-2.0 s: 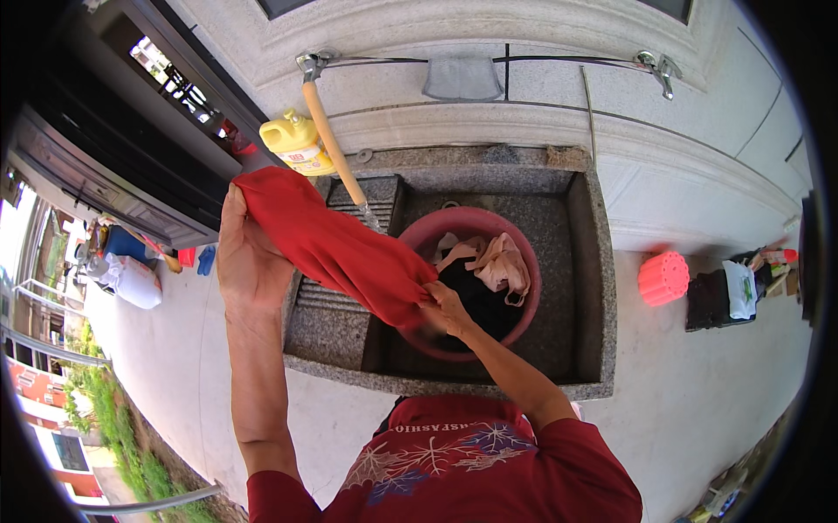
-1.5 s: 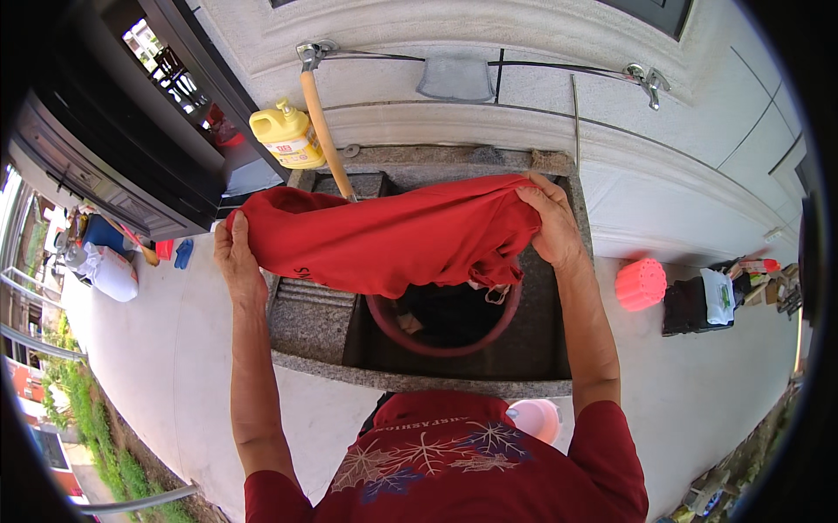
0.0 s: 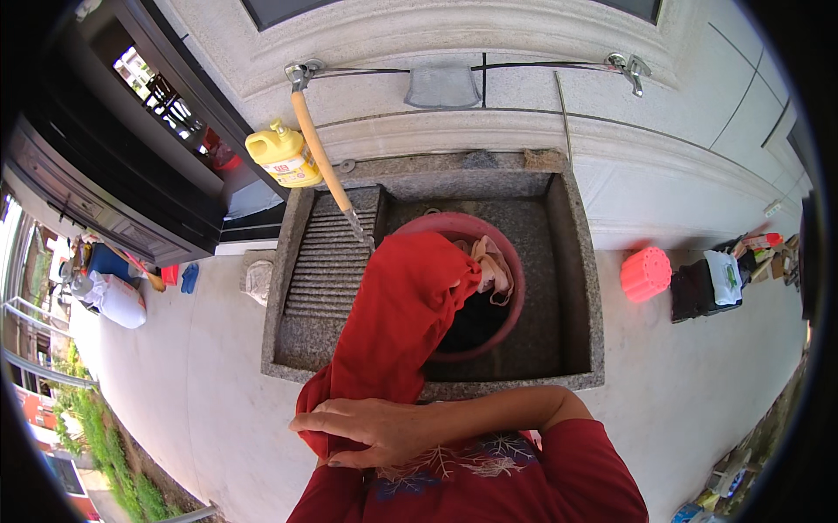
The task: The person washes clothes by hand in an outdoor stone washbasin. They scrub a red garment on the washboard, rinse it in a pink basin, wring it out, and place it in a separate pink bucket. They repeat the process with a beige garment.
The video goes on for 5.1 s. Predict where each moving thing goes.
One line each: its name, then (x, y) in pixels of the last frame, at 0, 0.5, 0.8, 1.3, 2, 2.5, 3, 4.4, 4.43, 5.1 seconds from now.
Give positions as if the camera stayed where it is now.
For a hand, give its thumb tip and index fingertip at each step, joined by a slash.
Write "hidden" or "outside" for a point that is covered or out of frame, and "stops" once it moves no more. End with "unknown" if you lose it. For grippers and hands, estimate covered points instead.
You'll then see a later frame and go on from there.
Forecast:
red garment: (390, 320) (407, 317) (393, 295) (404, 316) (397, 293) (476, 308) (451, 299) (470, 273) stops
beige garment with straps: (490, 268) (490, 268) (490, 268) (490, 268) (490, 268) (490, 268) (490, 268) (434, 219) (434, 220) (440, 235)
white cloth: hidden hidden hidden hidden hidden (428, 251) (428, 251) (428, 251) (428, 251) (418, 279)
left hand: (414, 324)/(425, 314) (396, 322)/(410, 313) (377, 316)/(392, 306) (418, 283)/(434, 275) (395, 314)/(417, 307) (351, 364)/(384, 357) (430, 328)/(425, 313) (429, 300)/(403, 273) (430, 299)/(403, 271) (429, 345)/(425, 323)
right hand: (335, 448)/(296, 414) (478, 257)/(469, 255) (508, 218)/(498, 221) (462, 213)/(453, 214) (478, 255)/(470, 245) (588, 248)/(582, 240) (481, 272)/(487, 251) (437, 283)/(436, 270) (439, 289)/(437, 276) (436, 304)/(429, 273)

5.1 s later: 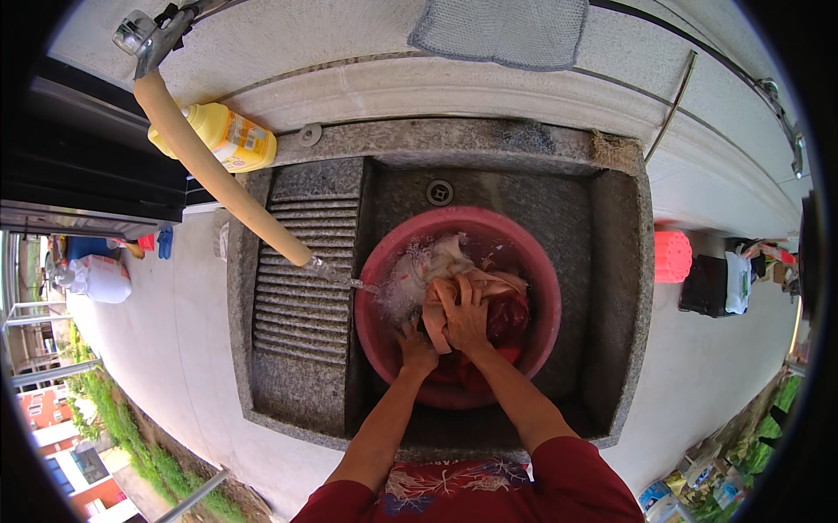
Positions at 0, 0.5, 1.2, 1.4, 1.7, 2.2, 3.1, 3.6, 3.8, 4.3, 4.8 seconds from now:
beige garment with straps: (469, 293) (479, 264) (491, 313) (484, 300) (478, 281) (466, 282) (433, 291) (430, 283) (433, 277) (425, 315) (426, 301)
white cloth: (422, 271) (421, 270) (425, 319) (419, 317) (416, 309) (417, 306) (408, 286) (404, 313) (404, 315) (412, 330) (414, 330)
chrome faucet handle: (139, 29) (139, 29) (139, 29) (139, 29) (139, 29) (139, 29) (139, 29) (139, 29) (139, 29) (139, 29) (170, 8)
left hand: (433, 350)/(429, 322) (448, 331)/(431, 305) (440, 370)/(439, 346) (436, 361)/(433, 338) (444, 347)/(435, 324) (448, 339)/(432, 323) (427, 332)/(417, 298) (440, 343)/(423, 303) (436, 336)/(418, 300) (423, 349)/(419, 318) (425, 363)/(421, 348)
right hand: (446, 317)/(439, 282) (456, 267)/(454, 252) (474, 344)/(481, 326) (460, 331)/(467, 317) (454, 299)/(455, 291) (473, 261)/(476, 250) (420, 326)/(428, 326) (446, 255)/(452, 246) (456, 257)/(457, 246) (452, 297)/(446, 275) outside

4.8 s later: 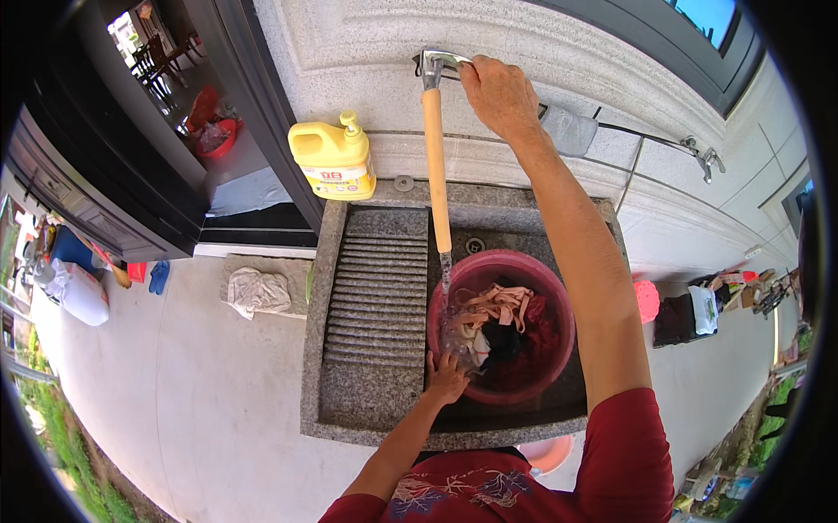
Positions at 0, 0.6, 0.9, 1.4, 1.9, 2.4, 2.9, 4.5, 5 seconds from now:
left hand: (468, 380)/(460, 371) (464, 380)/(457, 373) (472, 381)/(465, 364) (461, 400)/(440, 378) (412, 454)/(403, 430) (344, 511)/(326, 500) (360, 518)/(347, 509) (395, 449)/(381, 440) (374, 474)/(363, 464)
right hand: (463, 67)/(475, 80) (435, 175)/(432, 167) (483, 327)/(484, 324) (476, 396)/(475, 391) (441, 465)/(435, 462) (382, 425)/(379, 409) (387, 403)/(391, 397) (370, 303)/(360, 286) (380, 430)/(380, 412)

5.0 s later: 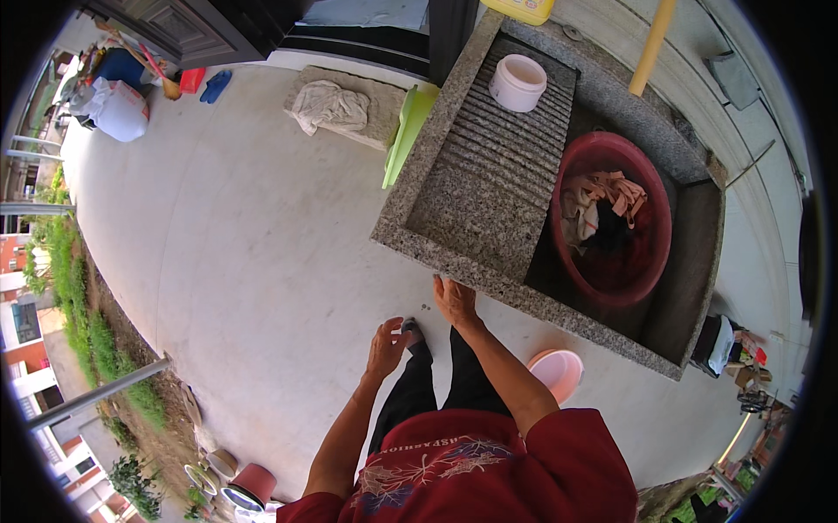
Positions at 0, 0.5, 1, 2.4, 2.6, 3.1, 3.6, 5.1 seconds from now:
small white jar: (519, 82) (519, 82) (519, 82) (500, 90) (509, 78) (523, 71) stops
wooden scrub brush: hidden hidden hidden (553, 241) (557, 232) (554, 207) (599, 270) (599, 270)
left hand: (409, 334)/(401, 318) (383, 382)/(377, 370) (375, 368)/(369, 355) (495, 117)/(460, 81) (502, 102)/(476, 65) (572, 169)/(577, 142) (591, 221)/(605, 206) (585, 167)/(599, 173)
right hand: (435, 283)/(446, 260) (446, 225)/(459, 219) (441, 245)/(446, 246) (548, 247)/(546, 215) (547, 250)/(558, 215) (545, 226)/(551, 193) (619, 230)/(632, 208) (602, 172)/(604, 178)

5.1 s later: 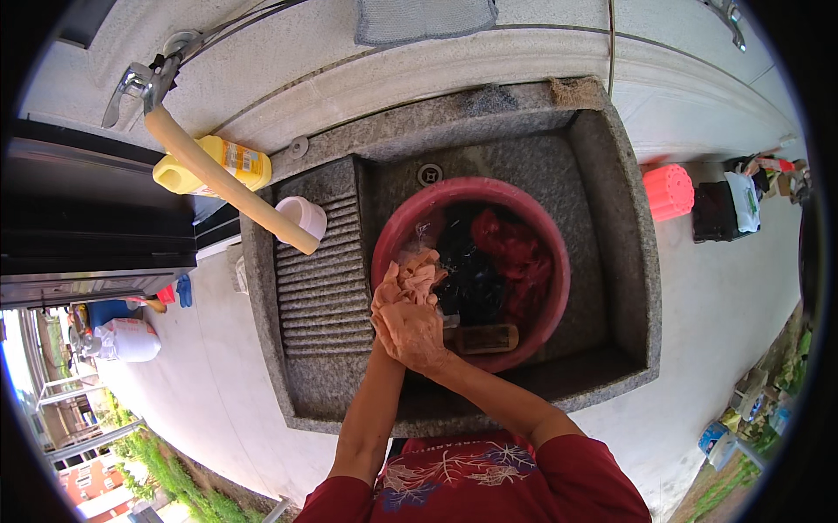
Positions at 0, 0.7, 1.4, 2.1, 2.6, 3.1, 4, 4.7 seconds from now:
beige garment with straps: (409, 284) (434, 240) (441, 285) (433, 255) (412, 267) (436, 284) (483, 246) (463, 237)
left hand: (393, 277)/(412, 268) (403, 266)/(402, 258) (416, 273)/(433, 267) (453, 278)/(439, 261) (368, 263)/(390, 250) (412, 285)/(414, 278) (375, 263)/(378, 267) (446, 291)/(436, 275)
right hand: (384, 300)/(394, 300) (462, 234)/(461, 224) (451, 252)/(456, 260) (455, 265)/(456, 261) (469, 260)/(459, 227) (460, 235)/(452, 231) (502, 217)/(491, 220) (460, 235)/(458, 236)

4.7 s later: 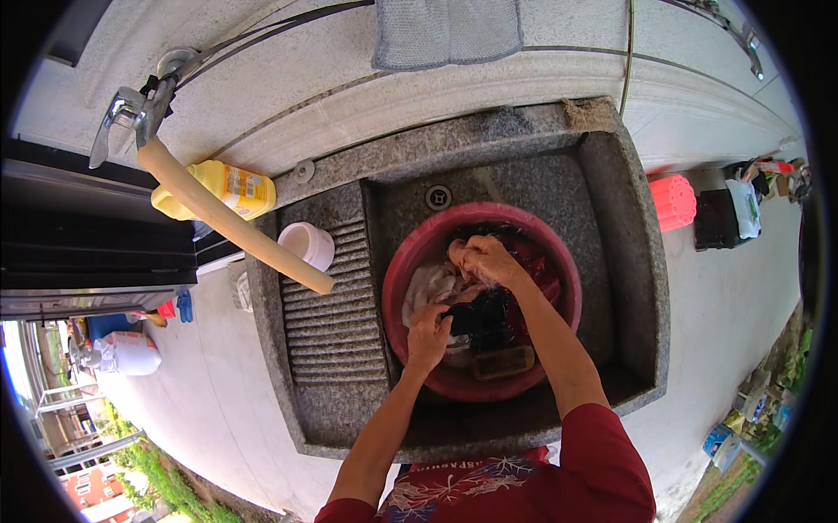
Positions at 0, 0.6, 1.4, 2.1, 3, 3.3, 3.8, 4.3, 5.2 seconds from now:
beige garment with straps: (469, 263) (406, 313) (341, 345) (353, 352) (355, 345) (357, 348) (351, 356) (356, 355) (346, 337)
left hand: (452, 317)/(442, 301) (394, 332)/(399, 313) (368, 383)/(325, 364) (361, 393)/(339, 371) (362, 361)/(340, 343) (362, 360)/(340, 344) (358, 360)/(333, 341) (359, 356)/(339, 337) (367, 389)/(337, 367)
right hand: (465, 261)/(463, 262) (480, 369)/(468, 347) (489, 360)/(479, 340) (330, 304)/(333, 298) (320, 274)/(312, 257) (323, 266)/(325, 263) (337, 347)/(330, 342) (346, 330)/(337, 317) (355, 384)/(339, 360)

